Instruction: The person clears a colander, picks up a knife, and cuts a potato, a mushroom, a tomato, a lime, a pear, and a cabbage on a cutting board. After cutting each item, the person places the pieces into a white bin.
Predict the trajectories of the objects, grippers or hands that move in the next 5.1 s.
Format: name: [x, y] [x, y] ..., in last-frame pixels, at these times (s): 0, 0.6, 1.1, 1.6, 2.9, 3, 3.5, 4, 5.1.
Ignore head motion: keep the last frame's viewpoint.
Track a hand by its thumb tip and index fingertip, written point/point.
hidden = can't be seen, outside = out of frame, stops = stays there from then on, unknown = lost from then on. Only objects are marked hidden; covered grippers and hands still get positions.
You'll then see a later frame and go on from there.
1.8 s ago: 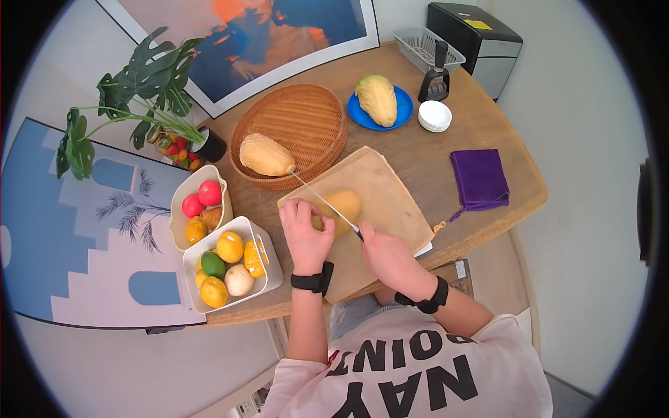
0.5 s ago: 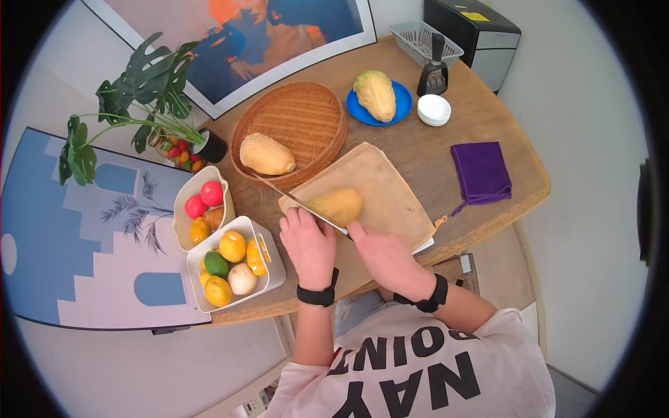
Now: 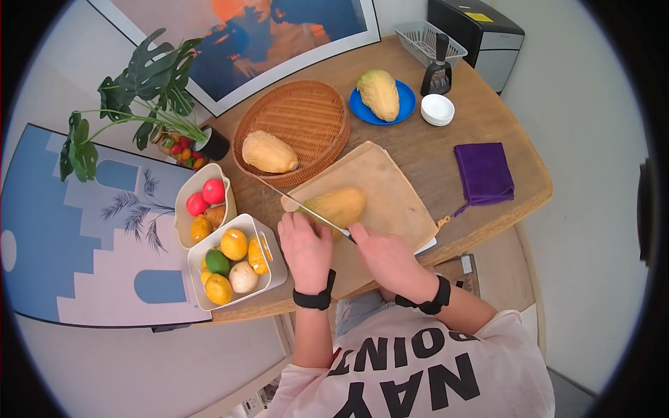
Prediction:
kitchen knife with black handle: [313, 212] [310, 218] [311, 219] [306, 219] [380, 196] [382, 200] [377, 197] [383, 206] [370, 197]
small yellow cabbage with ragged green tip: [337, 208] [336, 210] [336, 211] [333, 213] [305, 162] [300, 136] [287, 134] [302, 119] [302, 119]
plump yellow-green napa cabbage: [378, 95] [378, 95] [378, 95] [378, 95] [378, 95] [378, 95] [378, 95] [380, 85] [329, 222]
left hand: [317, 226]/[310, 224] [313, 230]/[307, 228] [311, 234]/[307, 232] [308, 237]/[303, 236] [312, 189]/[286, 152] [308, 162]/[288, 122] [291, 126]/[297, 119] [401, 101]/[376, 74] [325, 258]/[314, 216]
right hand: [363, 246]/[361, 236] [360, 250]/[357, 240] [360, 253]/[357, 240] [356, 256]/[352, 244] [404, 231]/[406, 221] [402, 230]/[405, 222] [407, 235]/[404, 223] [406, 237]/[405, 222] [398, 230]/[402, 221]

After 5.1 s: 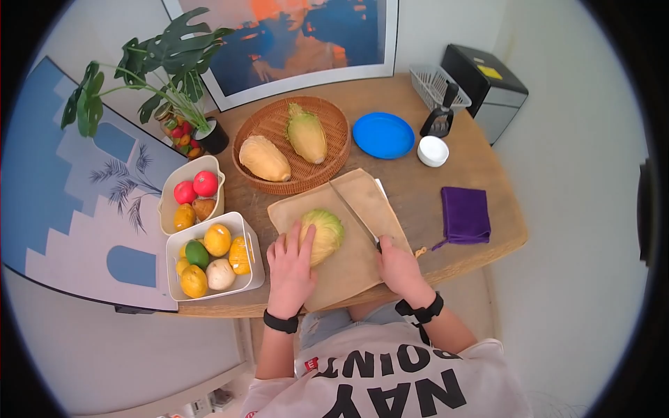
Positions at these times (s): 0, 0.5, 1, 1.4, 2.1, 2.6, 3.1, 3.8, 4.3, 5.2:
kitchen knife with black handle: [359, 219] [357, 217] [342, 223] [333, 211] [331, 221] [348, 213] [335, 210] [324, 230] [364, 202] [372, 221]
plump yellow-green napa cabbage: [317, 236] [305, 248] [308, 245] [312, 240] [317, 238] [334, 228] [334, 224] [333, 225] [336, 224] [345, 235]
left hand: [309, 269]/[308, 227] [332, 234]/[327, 230] [330, 233]/[324, 231] [318, 235]/[313, 232] [321, 259]/[303, 218] [333, 237]/[323, 222] [331, 232]/[325, 232] [317, 245]/[311, 243] [335, 236]/[330, 209] [330, 242]/[360, 219]
right hand: [379, 254]/[384, 247] [376, 254]/[383, 242] [364, 262]/[369, 249] [359, 261]/[365, 250] [358, 261]/[364, 251] [371, 255]/[377, 246] [367, 258]/[371, 249] [357, 268]/[359, 259] [381, 247]/[386, 235] [389, 254]/[391, 248]

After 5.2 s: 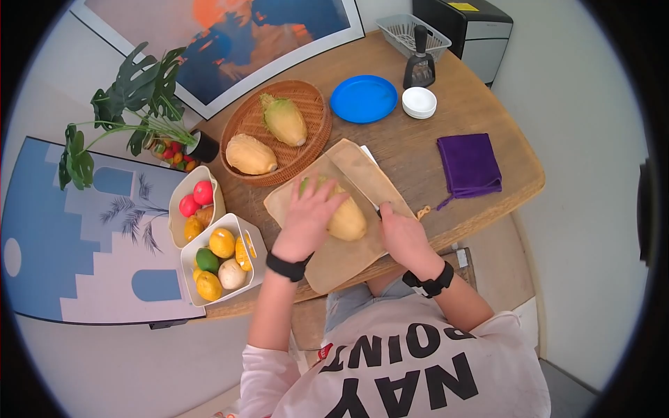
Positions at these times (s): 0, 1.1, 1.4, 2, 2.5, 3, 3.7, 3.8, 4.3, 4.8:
kitchen knife with black handle: [361, 191] [371, 185] [385, 197] [381, 196] [354, 195] [349, 198] [358, 185] [358, 184] [351, 187] [335, 180]
plump yellow-green napa cabbage: [337, 212] [326, 213] [320, 211] [320, 215] [312, 220] [311, 222] [329, 208] [327, 208] stops
left hand: [320, 222]/[343, 193] [336, 230]/[325, 203] [331, 228]/[317, 199] [330, 234]/[320, 204] [342, 222]/[339, 208] [341, 220]/[335, 206] [341, 222]/[333, 189] [344, 214]/[340, 199] [338, 207]/[335, 200] [331, 205]/[325, 204]
right hand: [386, 223]/[387, 216] [407, 222]/[406, 213] [423, 239]/[422, 230] [419, 232]/[417, 218] [381, 235]/[381, 211] [375, 233]/[376, 214] [384, 227]/[385, 207] [382, 223]/[384, 200] [374, 221]/[377, 203] [366, 226]/[370, 216]

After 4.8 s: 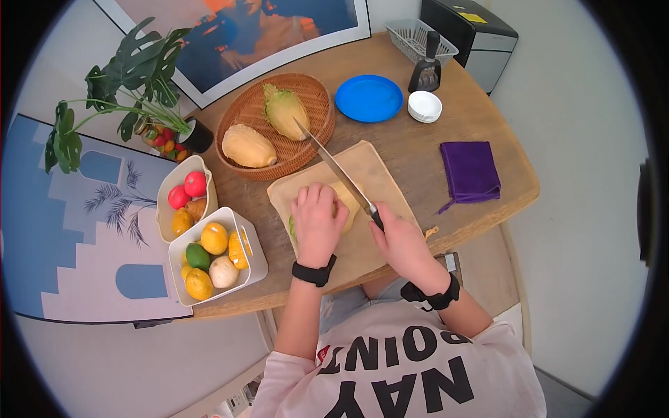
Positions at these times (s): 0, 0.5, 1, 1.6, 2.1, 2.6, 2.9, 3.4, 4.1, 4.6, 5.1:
kitchen knife with black handle: [344, 178] [337, 187] [326, 188] [323, 196] [309, 199] [308, 211] [302, 215] [327, 196] [363, 187] [353, 186] [345, 198]
left hand: [338, 204]/[332, 202] [330, 207]/[326, 203] [321, 207]/[317, 205] [318, 216]/[314, 216] [314, 226]/[308, 226] [308, 230]/[303, 230] [303, 233]/[297, 233] [312, 229]/[297, 214] [345, 212]/[341, 200] [344, 214]/[339, 208] [330, 211]/[325, 208]
right hand: [373, 227]/[378, 216] [369, 232]/[375, 224] [361, 236]/[366, 225] [361, 239]/[363, 226] [353, 244]/[356, 232] [352, 249]/[353, 237] [346, 254]/[347, 239] [362, 240]/[366, 229] [395, 226]/[400, 218] [387, 228]/[392, 219] [381, 237]/[384, 225]

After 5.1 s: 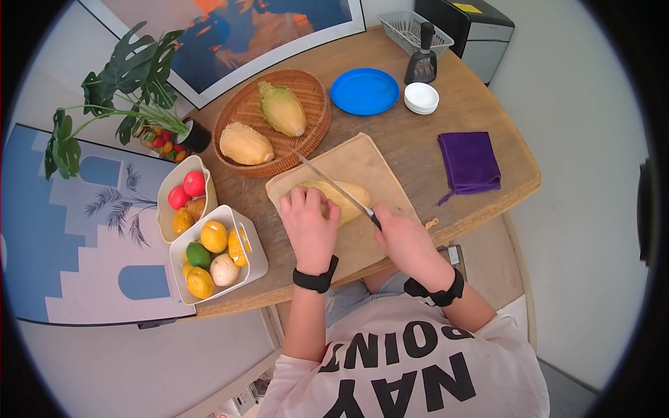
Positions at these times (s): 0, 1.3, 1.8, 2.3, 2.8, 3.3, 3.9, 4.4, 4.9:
kitchen knife with black handle: [342, 191] [323, 195] [324, 190] [320, 195] [309, 199] [332, 191] [364, 178] [362, 168] [347, 180]
left hand: [327, 205]/[322, 203] [310, 214]/[306, 211] [304, 209]/[302, 208] [303, 210]/[300, 209] [300, 216]/[297, 217] [308, 222]/[292, 196] [340, 214]/[308, 181] [344, 203]/[325, 181] [332, 196]/[323, 192]
right hand: [379, 230]/[382, 218] [366, 234]/[374, 225] [363, 229]/[375, 222] [356, 231]/[367, 225] [349, 237]/[360, 229] [361, 229]/[373, 223] [387, 215]/[397, 210] [375, 218]/[381, 183] [368, 226]/[370, 192]

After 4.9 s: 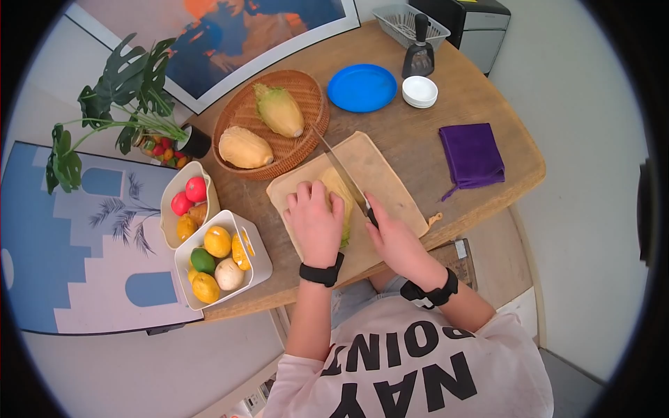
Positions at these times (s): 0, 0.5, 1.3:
kitchen knife with black handle: [346, 180] [338, 183] [360, 173]
left hand: [331, 196]/[322, 193] [326, 197]/[320, 196] [353, 217]/[310, 185]
right hand: [370, 226]/[370, 190] [365, 227]/[364, 194] [384, 217]/[384, 189]

